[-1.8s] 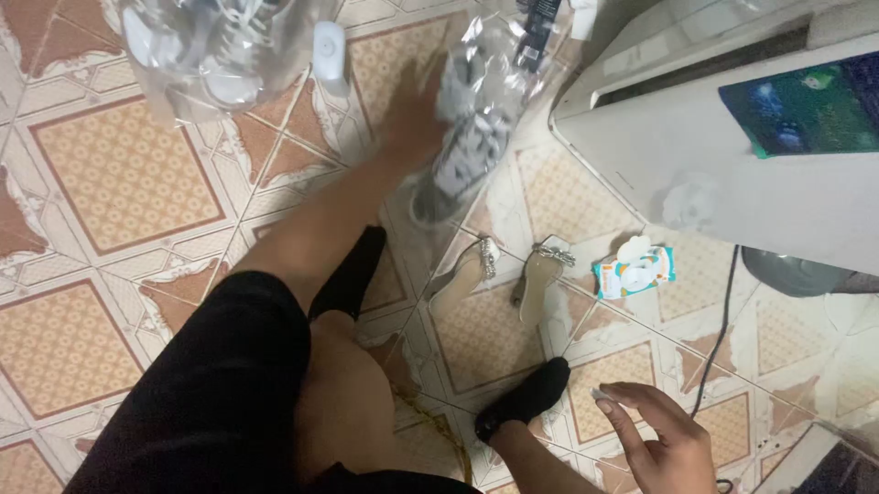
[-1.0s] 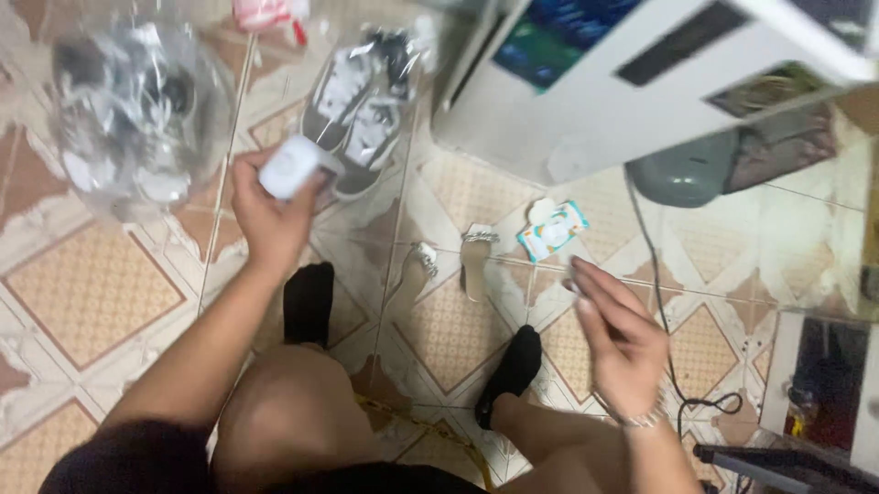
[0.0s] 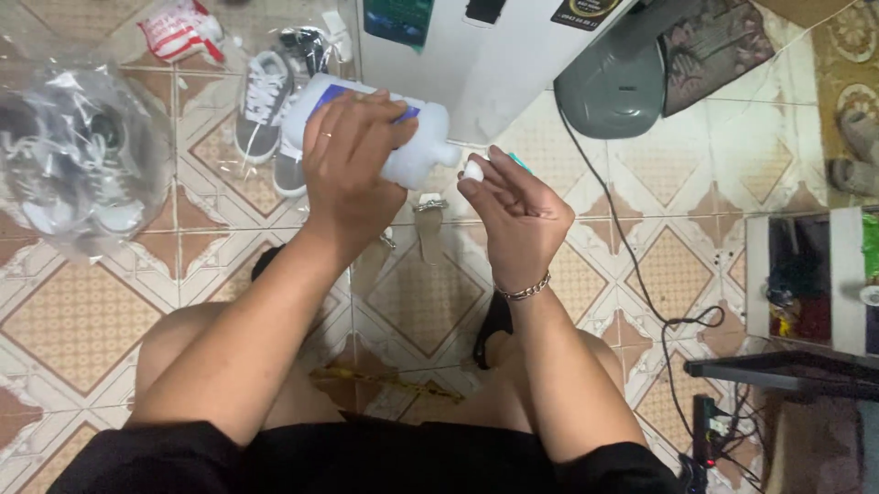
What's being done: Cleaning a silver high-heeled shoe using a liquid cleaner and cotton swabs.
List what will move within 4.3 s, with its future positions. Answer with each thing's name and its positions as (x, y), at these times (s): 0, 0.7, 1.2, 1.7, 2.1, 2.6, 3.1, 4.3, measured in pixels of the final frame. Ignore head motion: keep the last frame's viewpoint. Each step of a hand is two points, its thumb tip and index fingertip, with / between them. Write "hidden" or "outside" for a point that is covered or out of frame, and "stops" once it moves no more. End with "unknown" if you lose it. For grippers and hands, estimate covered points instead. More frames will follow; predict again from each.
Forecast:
white plastic cleaner bottle: (368, 130) (381, 119) (386, 120) (391, 123) (345, 189) stops
small white cotton wad: (472, 170) (468, 175) (465, 178) (498, 163) (519, 198) (516, 191) (535, 178) hidden
silver high-heeled sandal with bow: (380, 251) (380, 251) (380, 251) (380, 251) (380, 251) (371, 242) (422, 189) (432, 168)
left hand: (394, 139)/(407, 131) (421, 150)/(432, 146) (419, 145)/(433, 144) (420, 140)/(386, 110) (353, 197)/(336, 187) (370, 263)/(352, 266) (420, 201)/(431, 217) (434, 179)/(448, 205)
right hand: (469, 186)/(491, 155) (461, 188)/(479, 155) (457, 190)/(471, 158) (484, 175)/(502, 151) (506, 206)/(530, 183) (510, 199)/(526, 178) (521, 188)/(540, 166) (499, 184)/(485, 157)

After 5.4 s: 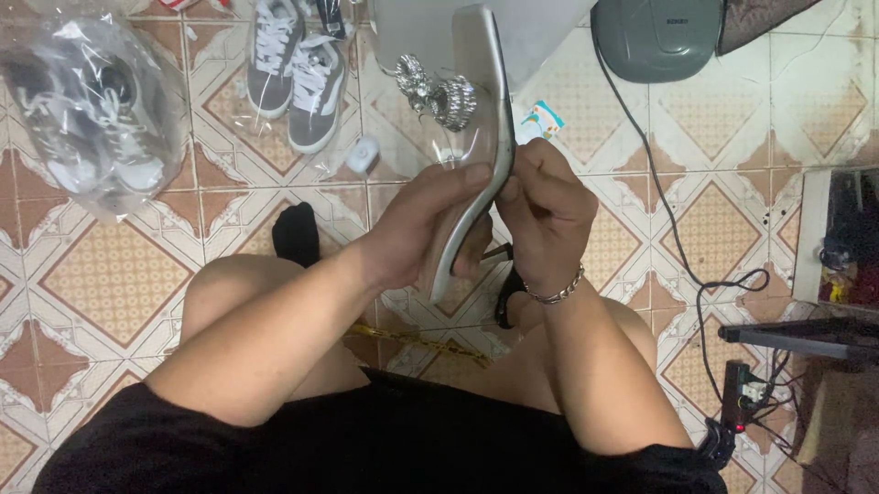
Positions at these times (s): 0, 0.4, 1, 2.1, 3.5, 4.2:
silver high-heeled sandal with bow: (474, 151) (470, 150) (461, 156) (458, 157) (487, 131) (496, 134)
left hand: (477, 168)/(485, 220) (469, 175)/(490, 205) (478, 153)/(484, 152) (465, 144)/(486, 178) (492, 189)/(474, 90) (498, 203)/(477, 96)
right hand: (497, 178)/(492, 166) (494, 195)/(491, 172) (492, 186)/(498, 132) (485, 192)/(501, 132) (501, 147)/(475, 153) (494, 145)/(478, 152)

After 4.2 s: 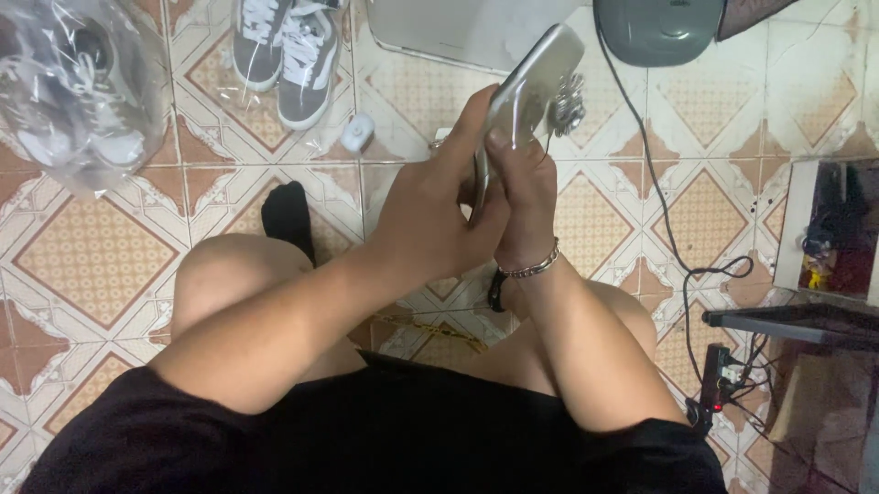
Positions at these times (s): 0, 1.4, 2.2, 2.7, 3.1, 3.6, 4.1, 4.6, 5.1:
small white cotton wad: hidden hidden hidden (507, 132) (458, 155) (468, 157) (459, 167) (470, 155) (468, 173)
silver high-heeled sandal with bow: (515, 121) (517, 148) (464, 189) (424, 158) (449, 183) (466, 193) (446, 178) (469, 198) (463, 197)
left hand: (504, 192)/(488, 80) (518, 197)/(512, 100) (446, 100)/(500, 66) (343, 34)/(394, 1) (410, 78)/(448, 39) (443, 96)/(475, 65) (389, 50)/(442, 25) (447, 100)/(483, 74) (439, 97)/(474, 66)
right hand: (500, 132)/(482, 138) (535, 126)/(480, 153) (465, 177)/(441, 165) (509, 137)/(493, 115) (468, 171)/(496, 141) (481, 167)/(527, 161) (473, 177)/(528, 171) (485, 167)/(536, 169) (480, 177)/(529, 180)

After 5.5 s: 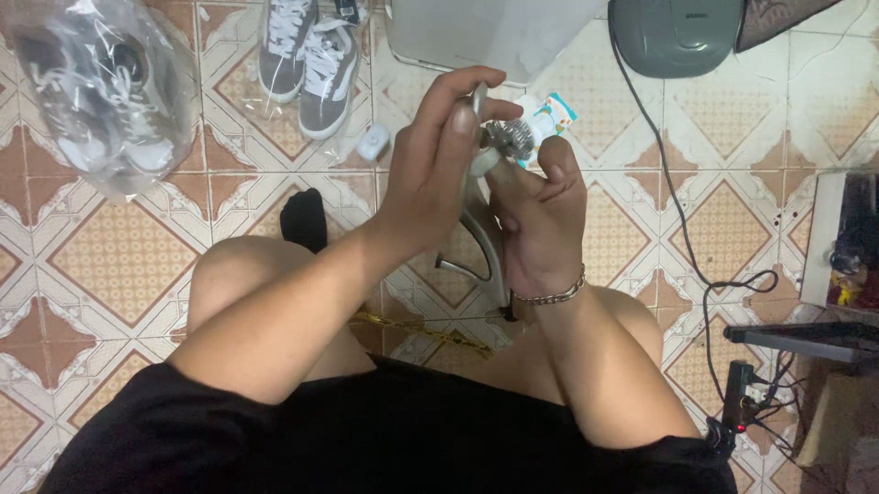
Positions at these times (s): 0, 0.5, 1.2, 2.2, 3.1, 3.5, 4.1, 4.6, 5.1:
small white cotton wad: (483, 162) (479, 177) (527, 148) (465, 143) (477, 150) (474, 170) hidden hidden hidden
silver high-heeled sandal with bow: (477, 200) (475, 196) (418, 167) (436, 173) (460, 186) (451, 188) (445, 174) (539, 128) (542, 105)
left hand: (464, 111)/(495, 78) (455, 102)/(482, 77) (347, 35)/(436, 12) (392, 63)/(439, 34) (423, 110)/(457, 76) (412, 110)/(444, 66) (390, 75)/(471, 67) (442, 71)/(464, 52) (502, 161)/(502, 156)
right hand: (494, 172)/(544, 169) (487, 172)/(543, 175) (543, 159)/(581, 152) (473, 156)/(478, 142) (485, 159)/(498, 151) (485, 172)/(494, 168) (462, 228)/(459, 183) (554, 200)/(526, 184) (544, 158)/(521, 131)

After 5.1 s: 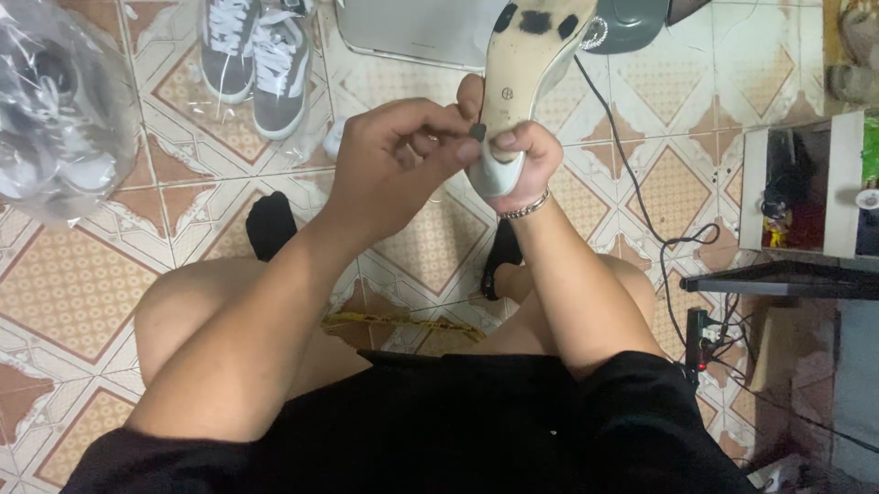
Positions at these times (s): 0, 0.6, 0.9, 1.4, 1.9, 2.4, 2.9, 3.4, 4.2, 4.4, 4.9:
small white cotton wad: hidden hidden hidden hidden hidden hidden hidden (515, 120) (461, 126) hidden hidden
silver high-heeled sandal with bow: (519, 82) (568, 95) (557, 80) (412, 235) (400, 238) (390, 239) stops
silver high-heeled sandal with bow: (422, 152) (422, 152) (422, 152) (422, 152) (422, 152) (408, 147) (394, 45) (391, 119) (422, 162) (431, 168) (436, 168)
left hand: (472, 145)/(470, 140) (479, 180)/(487, 161) (455, 135)/(455, 124) (354, 78)/(335, 53) (353, 81)/(357, 72) (365, 90)/(372, 79) (278, 41)/(311, 33) (314, 50)/(402, 58) (396, 70)/(433, 81) (427, 96)/(436, 93) (423, 99)/(434, 92)
right hand: (509, 138)/(482, 112) (556, 125)/(480, 125) (499, 137)/(484, 106) (395, 246)/(406, 249) (399, 231)/(413, 224) (406, 188)/(418, 192) (425, 141)/(430, 110) (501, 125)/(491, 90) (472, 134)/(484, 116) (461, 134)/(472, 124) (453, 148)/(466, 134)

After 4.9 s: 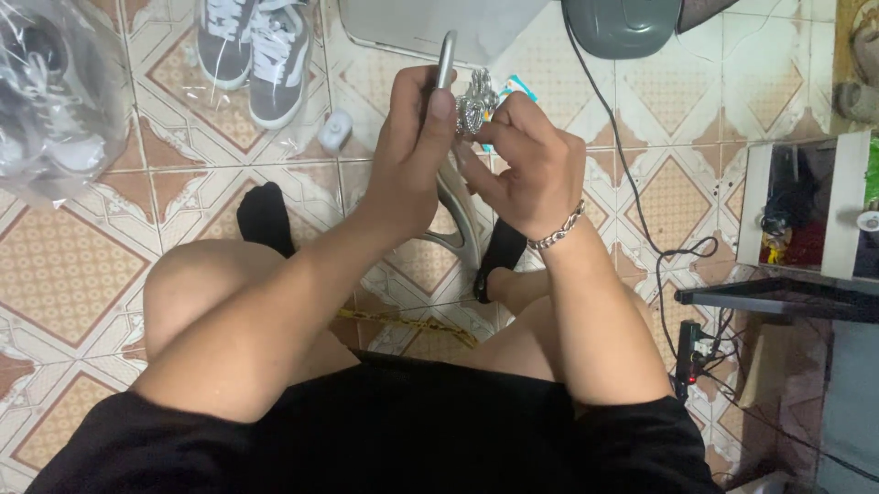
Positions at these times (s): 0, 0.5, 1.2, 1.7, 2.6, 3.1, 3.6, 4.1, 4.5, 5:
small white cotton wad: hidden hidden hidden hidden hidden (545, 126) (453, 141) hidden hidden hidden
silver high-heeled sandal with bow: (455, 167) hidden hidden (438, 171) (451, 169) (422, 154) (443, 172) (443, 182) stops
left hand: (441, 93)/(451, 86) (546, 143)/(566, 81) (507, 82)/(508, 18) (390, 114)/(388, 75) (422, 86)/(463, 70) (361, 46)/(447, 51) (426, 86)/(449, 80) (427, 87)/(441, 106) (431, 93)/(441, 113) (435, 93)/(443, 108)
right hand: (466, 146)/(482, 133) (351, 117)/(369, 94) (484, 76)/(502, 52) (466, 143)/(464, 137) (463, 135)/(469, 137) (546, 121)/(547, 123) (465, 147)/(467, 140) (455, 152)/(458, 149) (451, 151)/(451, 149) (454, 152)/(454, 155)

